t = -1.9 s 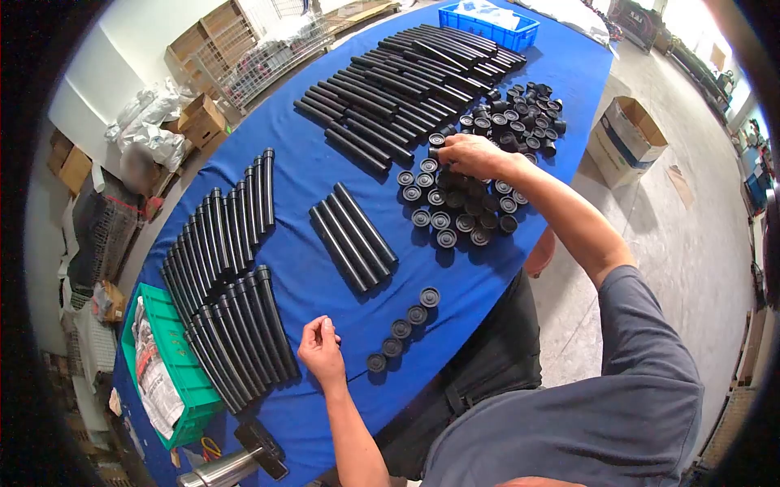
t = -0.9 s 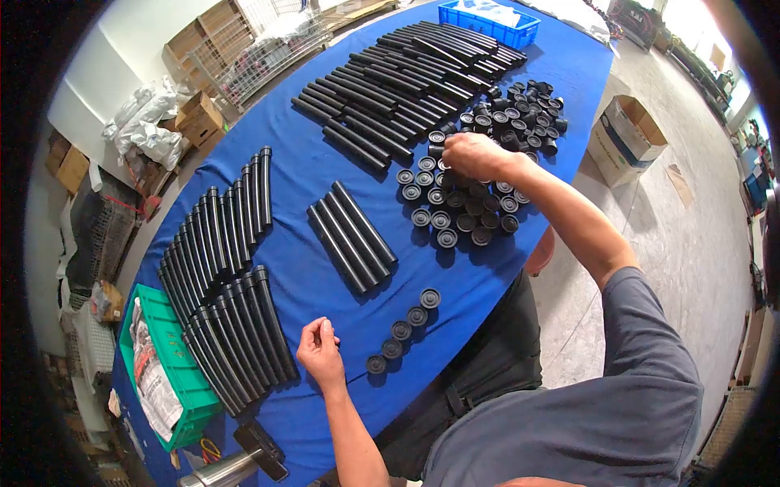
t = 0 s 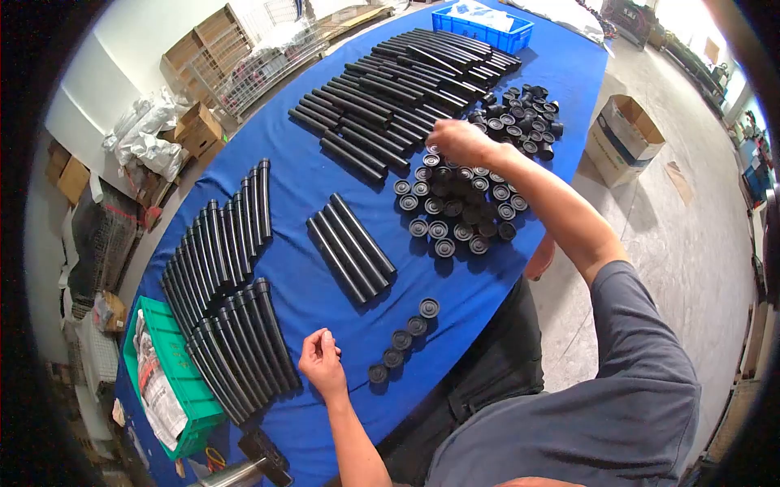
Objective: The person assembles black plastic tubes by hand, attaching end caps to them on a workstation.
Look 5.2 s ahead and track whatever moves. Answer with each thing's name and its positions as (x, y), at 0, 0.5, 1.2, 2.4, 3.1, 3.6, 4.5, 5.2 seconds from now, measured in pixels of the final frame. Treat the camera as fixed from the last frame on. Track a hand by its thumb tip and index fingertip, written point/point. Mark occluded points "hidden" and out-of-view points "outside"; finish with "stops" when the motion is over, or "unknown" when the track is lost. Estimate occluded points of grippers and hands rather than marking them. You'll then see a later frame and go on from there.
right hand: (440, 149)/(437, 148) (452, 135)/(451, 132) (438, 133)/(440, 132) (456, 116)/(454, 116) (462, 141)/(457, 136) (460, 135)/(454, 135) (456, 161)/(449, 158) (482, 114)/(476, 108)

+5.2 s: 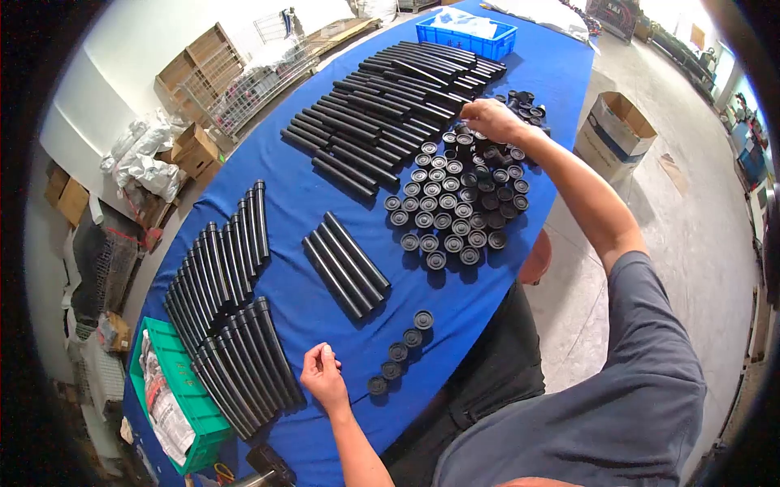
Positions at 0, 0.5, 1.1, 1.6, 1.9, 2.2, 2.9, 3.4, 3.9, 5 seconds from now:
black plastic tube: (331, 278) (331, 278) (331, 278) (331, 278) (331, 278) (331, 278) (331, 278) (331, 278) (331, 278) (313, 286)
black round end cap: (423, 320) (423, 320) (423, 320) (423, 320) (423, 320) (423, 320) (423, 320) (423, 320) (423, 320) (427, 300)
left hand: (327, 347)/(328, 346) (326, 347)/(327, 346) (326, 348)/(328, 347) (327, 347)/(328, 346) (326, 347)/(329, 346) (326, 348)/(327, 347) (326, 347)/(327, 346) (325, 347)/(328, 346) (327, 346)/(327, 345) (325, 293)/(297, 274)
right hand: (467, 125)/(461, 119) (490, 144)/(489, 138) (507, 132)/(511, 122) (527, 184)/(527, 170) (527, 163)/(530, 158) (500, 159)/(515, 157) (506, 156)/(515, 158) (496, 189)/(496, 187) (474, 224)/(458, 213) (450, 310)/(429, 281)

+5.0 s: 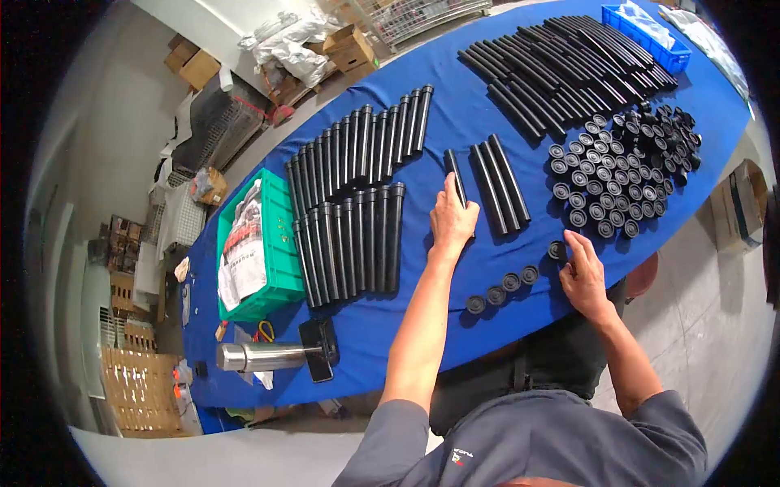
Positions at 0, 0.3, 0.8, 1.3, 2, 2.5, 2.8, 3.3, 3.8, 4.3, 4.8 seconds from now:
black plastic tube: (458, 192) (423, 226) (453, 358) (470, 344) (470, 347) (435, 354) (462, 344) (469, 351) (465, 342) (425, 340) (423, 340)
black round end cap: (557, 250) (556, 250) (556, 250) (556, 250) (556, 250) (556, 250) (556, 250) (556, 250) (556, 250) (556, 250) (559, 267)
left hand: (467, 202)/(448, 175) (437, 243)/(422, 211) (453, 371)/(440, 349) (453, 357)/(445, 329) (458, 358)/(451, 343) (408, 356)/(415, 344) (442, 369)/(431, 366) (448, 360)/(453, 338) (456, 383)/(461, 362) (412, 344)/(424, 330) (417, 350)/(423, 332)
right hand: (571, 268)/(569, 232) (572, 293)/(573, 267) (470, 379)/(456, 342) (477, 358)/(470, 334) (478, 362)/(472, 335) (474, 382)/(459, 347) (482, 359)/(475, 343) (482, 366)/(472, 338) (470, 357)/(481, 337) (558, 282)/(553, 253) (556, 280)/(559, 257)

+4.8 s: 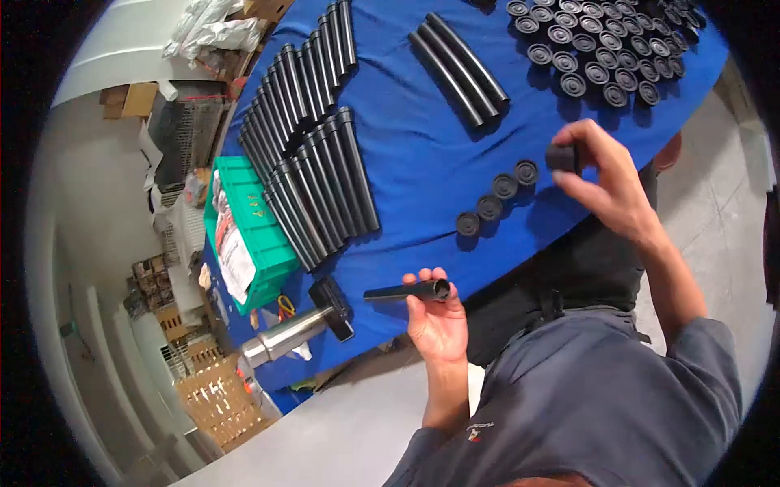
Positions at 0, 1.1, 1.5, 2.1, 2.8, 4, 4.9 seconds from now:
black plastic tube: (408, 291) (421, 297) (429, 288) (445, 273) (439, 278) (429, 277) (432, 279)
black round end cap: (562, 158) (512, 279) (509, 275) (516, 274) (509, 279) (506, 282) (508, 286)
left hand: (406, 303)/(408, 278) (459, 291)/(440, 273) (465, 282)/(450, 268) (416, 281)/(406, 258) (409, 284)/(399, 261) (417, 283)/(409, 263) (423, 283)/(416, 264)
right hand: (562, 178)/(558, 144) (503, 295)/(491, 266) (505, 294)/(495, 264) (509, 292)/(507, 267) (497, 295)/(493, 269) (499, 293)/(484, 267) (494, 302)/(489, 277)

